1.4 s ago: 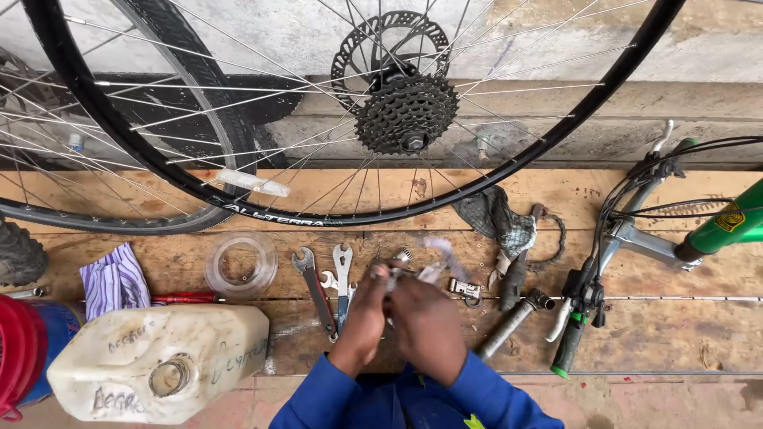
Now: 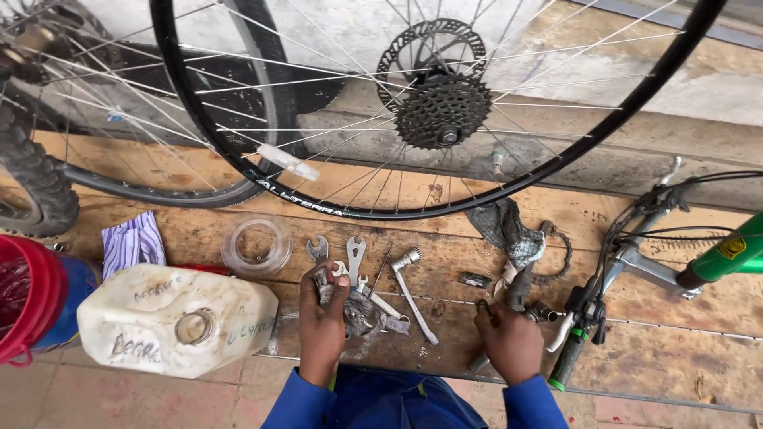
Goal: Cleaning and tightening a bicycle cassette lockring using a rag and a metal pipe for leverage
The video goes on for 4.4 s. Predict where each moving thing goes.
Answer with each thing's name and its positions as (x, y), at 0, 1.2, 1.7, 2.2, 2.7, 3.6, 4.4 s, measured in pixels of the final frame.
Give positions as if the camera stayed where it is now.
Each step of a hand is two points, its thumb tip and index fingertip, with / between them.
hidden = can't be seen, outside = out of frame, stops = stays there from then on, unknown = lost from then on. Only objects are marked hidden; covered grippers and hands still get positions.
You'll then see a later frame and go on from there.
small metal lockring: (337, 269) (371, 337) (475, 307) (448, 277) (414, 282) (454, 291) (461, 290)
dark grey rag with checked patch: (505, 229) (505, 229) (505, 229) (505, 229) (506, 248) (480, 313) (476, 312)
dirty striped rag strip: (360, 312) (357, 333) (429, 309) (436, 326) stops
left hand: (343, 278)/(334, 265) (371, 352)/(385, 323) (482, 324)/(476, 293) (456, 291)/(449, 267) (416, 303)/(421, 272) (462, 307)/(458, 276) (464, 292)/(461, 284)
right hand: (480, 312)/(492, 332) (412, 335)/(389, 352) (451, 346)/(442, 342) (511, 251)/(521, 248) (521, 239)/(545, 222) (512, 293)/(512, 305) (492, 305)/(493, 294)

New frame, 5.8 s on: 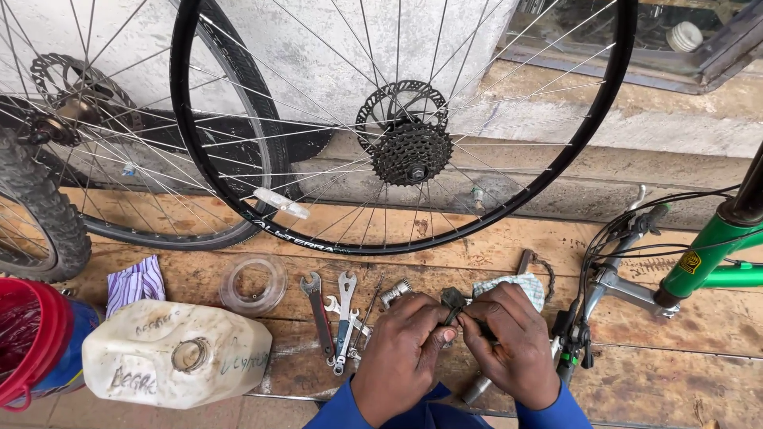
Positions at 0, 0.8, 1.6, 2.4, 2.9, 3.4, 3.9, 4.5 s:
small metal lockring: (452, 317) (461, 306) (455, 326) (464, 328) (460, 327) (446, 315) stops
dark grey rag with checked patch: (471, 306) (459, 338) (468, 320) (464, 347) (471, 315) (476, 317) (453, 299) (451, 348)
left hand: (450, 323)/(448, 320) (458, 313)/(447, 322) (458, 332)/(426, 345) (474, 344)/(460, 321) (469, 335)/(460, 339) (441, 314)/(458, 297) (446, 319)/(448, 298) (455, 318)/(450, 291)
right hand: (461, 318)/(465, 317) (472, 314)/(471, 310) (458, 331)/(465, 328) (472, 323)/(468, 329) (464, 331)/(471, 331) (496, 311)/(502, 309) (474, 320)/(453, 314) (470, 314)/(452, 318)

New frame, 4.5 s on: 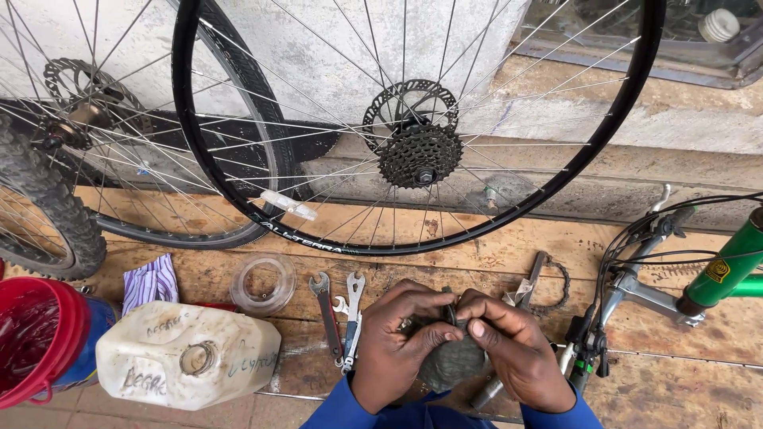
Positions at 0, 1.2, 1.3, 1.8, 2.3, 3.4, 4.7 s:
dark grey rag with checked patch: (453, 355) (440, 352) (442, 349) (455, 359) (452, 356) (465, 358) (468, 358)
left hand: (458, 325)/(453, 297) (442, 322)/(448, 292) (446, 322)/(451, 292) (441, 322)/(464, 304) (451, 328)/(457, 304) (455, 338)/(457, 300) (450, 335)/(456, 305)
right hand: (475, 320)/(456, 323) (449, 325)/(448, 325) (450, 325)/(450, 327) (462, 326)/(464, 329) (461, 322)/(462, 331) (469, 326)/(470, 332) (467, 324)/(467, 330)

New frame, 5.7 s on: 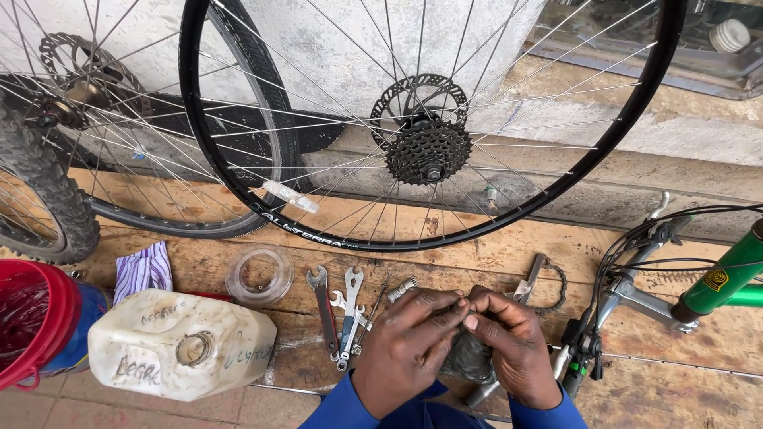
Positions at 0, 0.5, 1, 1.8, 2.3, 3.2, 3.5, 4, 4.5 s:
small metal lockring: hidden hidden hidden (431, 309) (404, 295) (385, 293) (396, 297) (430, 323) (426, 319)
dark grey rag with checked patch: (469, 354) (467, 355) (465, 352) (504, 294) (512, 267) stops
dirty striped rag strip: hidden hidden hidden (424, 353) (424, 353) (410, 346) (439, 325) (454, 322) (416, 341)
left hand: (456, 331)/(465, 302) (456, 331)/(464, 305) (456, 331)/(459, 297) (425, 324)/(436, 286) (399, 303)/(410, 276) (377, 292)/(394, 278) (390, 299)/(406, 279) (428, 337)/(436, 301) (423, 331)/(428, 301)
right hand: (467, 316)/(469, 321) (467, 317)/(465, 320) (466, 314)/(465, 321) (543, 280)/(550, 274) (534, 280)/(551, 275) (440, 311)/(454, 337) (461, 315)/(468, 328) (472, 327)/(480, 325) (461, 348)/(434, 326)

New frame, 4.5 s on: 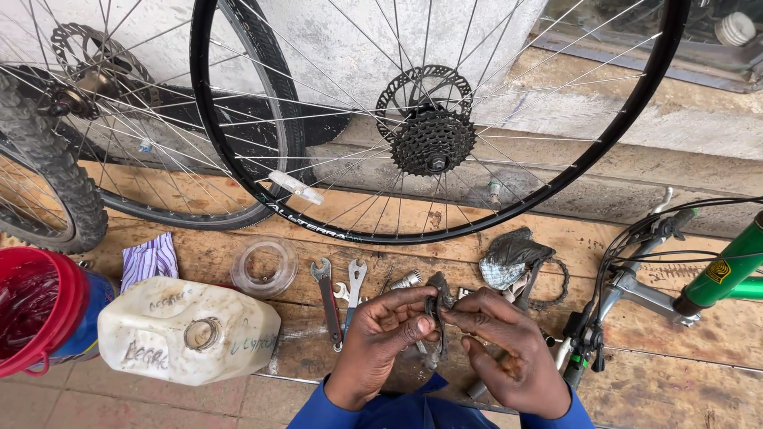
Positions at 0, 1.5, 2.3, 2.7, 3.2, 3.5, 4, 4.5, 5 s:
small metal lockring: (433, 310) (439, 308) (446, 312) (452, 315) (451, 308) (450, 310) (452, 304) (460, 303) (453, 302)
dirty striped rag strip: (440, 304) (442, 317) (482, 328) (459, 350) (435, 352) (455, 351) (453, 344) (461, 349) (439, 348)
left hand: (430, 321)/(434, 292) (434, 321)/(440, 289) (446, 324)/(444, 301) (451, 328)/(450, 302) (441, 329)/(449, 297) (449, 326)/(447, 295) (444, 324)/(448, 294) (451, 331)/(457, 294) (446, 327)/(453, 291)
right hand: (468, 338)/(441, 316) (445, 322)/(445, 318) (456, 327)/(458, 337) (459, 324)/(460, 338) (456, 314)/(460, 327) (457, 313)/(455, 328) (455, 308)/(458, 326) (465, 306)/(464, 326) (460, 307)/(457, 322)

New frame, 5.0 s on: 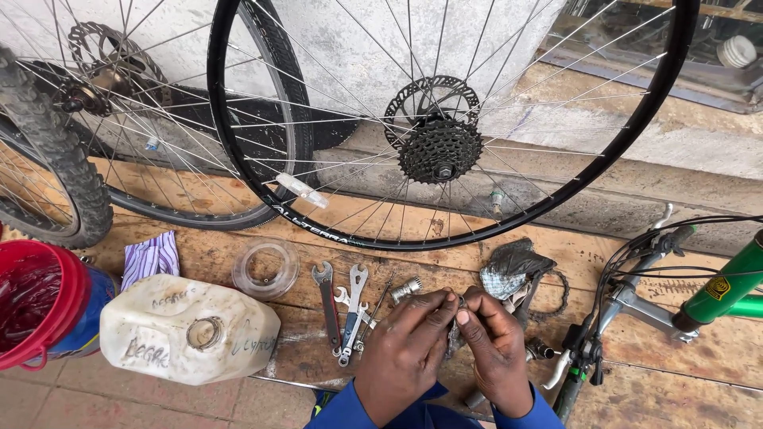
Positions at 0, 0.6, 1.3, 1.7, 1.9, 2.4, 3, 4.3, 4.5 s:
dirty striped rag strip: (454, 337) (453, 332) (453, 336) (451, 338) (454, 331) (449, 327) (460, 325) (488, 323) (459, 317)
left hand: (447, 331)/(456, 295) (448, 328)/(437, 278) (444, 327)/(456, 297) (444, 326)/(454, 302) (447, 326)/(445, 288) stops
right hand: (461, 312)/(458, 327) (460, 309)/(461, 328) (461, 310)/(457, 325) (460, 310)/(457, 326) (458, 309)/(460, 329) (456, 306)/(458, 326) (476, 314)/(467, 297) (500, 314)/(488, 293) (449, 323)/(446, 298)

